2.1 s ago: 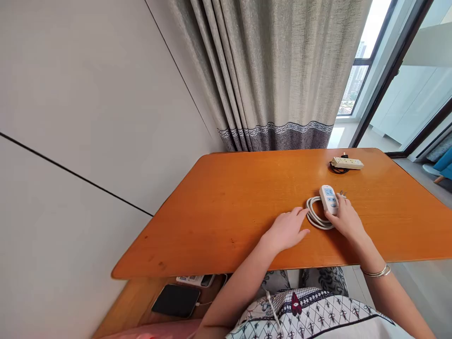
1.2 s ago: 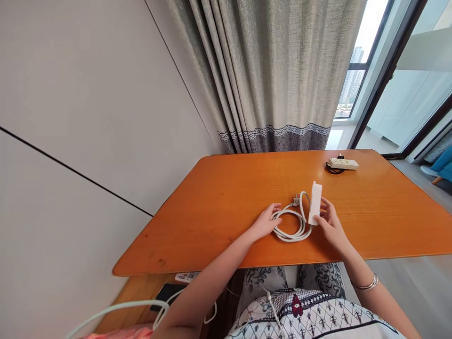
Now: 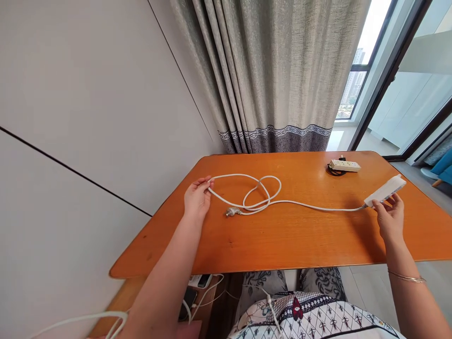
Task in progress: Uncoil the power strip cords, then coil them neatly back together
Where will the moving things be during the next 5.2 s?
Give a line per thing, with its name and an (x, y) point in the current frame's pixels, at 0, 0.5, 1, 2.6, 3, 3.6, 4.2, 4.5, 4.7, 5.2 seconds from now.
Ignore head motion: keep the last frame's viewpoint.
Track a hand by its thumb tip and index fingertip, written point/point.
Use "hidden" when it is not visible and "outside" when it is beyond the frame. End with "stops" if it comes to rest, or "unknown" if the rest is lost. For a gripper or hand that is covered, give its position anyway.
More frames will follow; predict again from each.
white power strip with white cord: (385, 191) (413, 195) (391, 191) (388, 192) (394, 186) (389, 187) stops
cream power strip with black cord: (345, 166) (345, 166) (345, 166) (345, 166) (345, 166) (346, 165) (313, 153) (321, 155) (361, 156) (433, 202)
left hand: (211, 183)/(204, 181) (147, 185)/(140, 183) (177, 180)/(176, 175) (193, 193)/(190, 189) (253, 178)/(252, 172) (283, 196)/(285, 193) (288, 196)/(291, 192) (290, 195)/(289, 185) (278, 188)/(269, 172) (223, 162)/(227, 159)

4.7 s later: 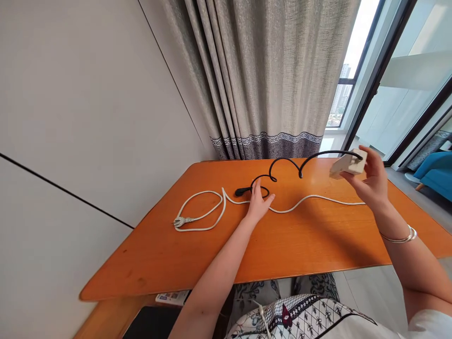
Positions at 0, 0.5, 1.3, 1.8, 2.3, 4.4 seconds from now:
white power strip with white cord: (377, 192) (377, 192) (377, 192) (377, 192) (376, 191) (282, 199)
cream power strip with black cord: (350, 164) (414, 205) (397, 207) (396, 209) (396, 208) (292, 218)
left hand: (272, 195)/(263, 179) (216, 170)/(221, 167) (200, 171)/(205, 174) (241, 183)/(240, 181) (270, 214)/(272, 209) (273, 185)/(269, 192)
right hand: (340, 173)/(355, 147) (396, 207)/(394, 191) (389, 210)/(374, 201) (318, 215)/(313, 194) (284, 215)/(282, 211) (361, 100)/(356, 119)

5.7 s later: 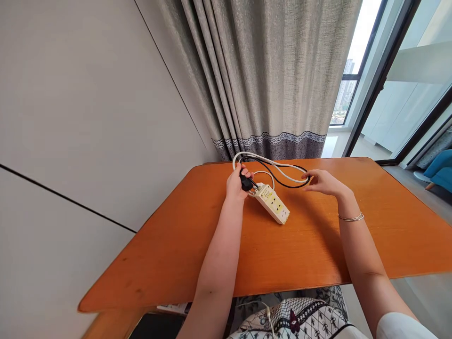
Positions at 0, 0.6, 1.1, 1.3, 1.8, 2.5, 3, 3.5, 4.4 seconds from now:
white power strip with white cord: (263, 186) (265, 190) (292, 189) (293, 187) (292, 187) (283, 183) (281, 185) (280, 188) (278, 191)
cream power strip with black cord: (272, 203) (278, 211) (299, 224) (299, 226) (305, 228) (300, 225) (299, 221) (300, 224) (303, 226)
left hand: (240, 160)/(243, 166) (259, 160)/(260, 167) (266, 184)/(288, 192) (289, 212)/(297, 194) (297, 196)/(295, 200) (292, 188)/(290, 191) (276, 171)/(285, 182) (261, 163)/(264, 162) (276, 172)/(274, 178)
right hand: (304, 186)/(302, 181) (293, 202)/(301, 204) (299, 185)/(295, 195) (306, 166)/(300, 175) (296, 170)/(293, 174) (287, 176)/(287, 184) (294, 167)/(291, 172) (282, 185)/(278, 172) (279, 187)/(274, 169)

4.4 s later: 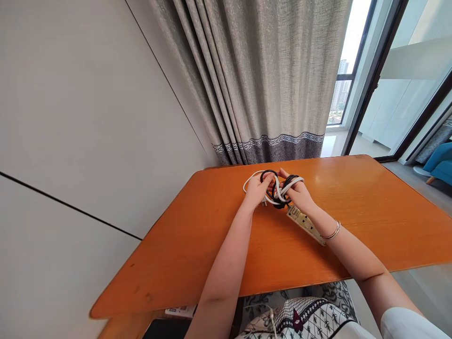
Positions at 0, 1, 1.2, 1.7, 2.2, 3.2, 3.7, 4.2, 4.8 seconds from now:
white power strip with white cord: (280, 191) (283, 192) (282, 194) (281, 196) (282, 194) (283, 198) (285, 200) (286, 198) (298, 193)
cream power strip with black cord: (305, 224) (308, 226) (307, 226) (305, 225) (309, 226) (311, 228) (312, 228) (311, 226) (321, 221)
left hand: (277, 173)/(275, 178) (277, 182)/(278, 189) (272, 185)/(269, 192) (262, 180)/(264, 192) (276, 176)/(279, 181) (276, 175)/(292, 183) (277, 179)/(287, 184) (277, 174)/(279, 180) (315, 206)/(300, 183)
right hand: (280, 187)/(275, 170) (280, 192)/(265, 185) (278, 196)/(263, 191) (275, 195)/(263, 184) (280, 193)/(268, 182) (281, 197)/(268, 197) (276, 200)/(276, 205) (282, 186)/(280, 187) (300, 174)/(293, 172)

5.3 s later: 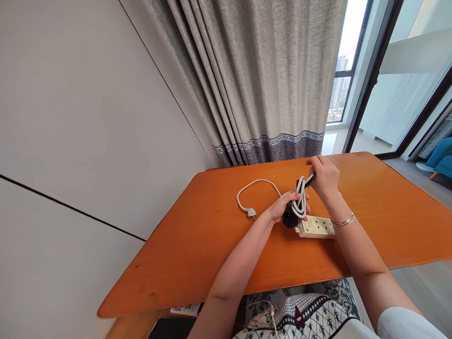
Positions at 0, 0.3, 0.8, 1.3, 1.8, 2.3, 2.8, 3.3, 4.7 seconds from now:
white power strip with white cord: (300, 201) (307, 200) (301, 199) (293, 195) (288, 197) (290, 192) (284, 199) (289, 188) (286, 208)
cream power strip with black cord: (317, 227) (325, 224) (324, 222) (322, 221) (315, 220) (318, 216) (315, 220) (311, 218) (290, 206)
left hand: (300, 196)/(307, 199) (306, 200)/(311, 191) (312, 196)/(304, 185) (294, 185)/(299, 182) (281, 177)/(292, 181) (257, 190)/(250, 185) (257, 189)/(261, 184) (284, 190)/(291, 187) (303, 201)/(286, 179)
right hand: (315, 167)/(306, 165) (314, 165)/(306, 168) (310, 170)/(302, 173) (298, 178)/(297, 154) (288, 184)/(284, 184) (289, 181)/(291, 184) (280, 188)/(284, 190) (291, 173)/(293, 178) (307, 170)/(304, 175)

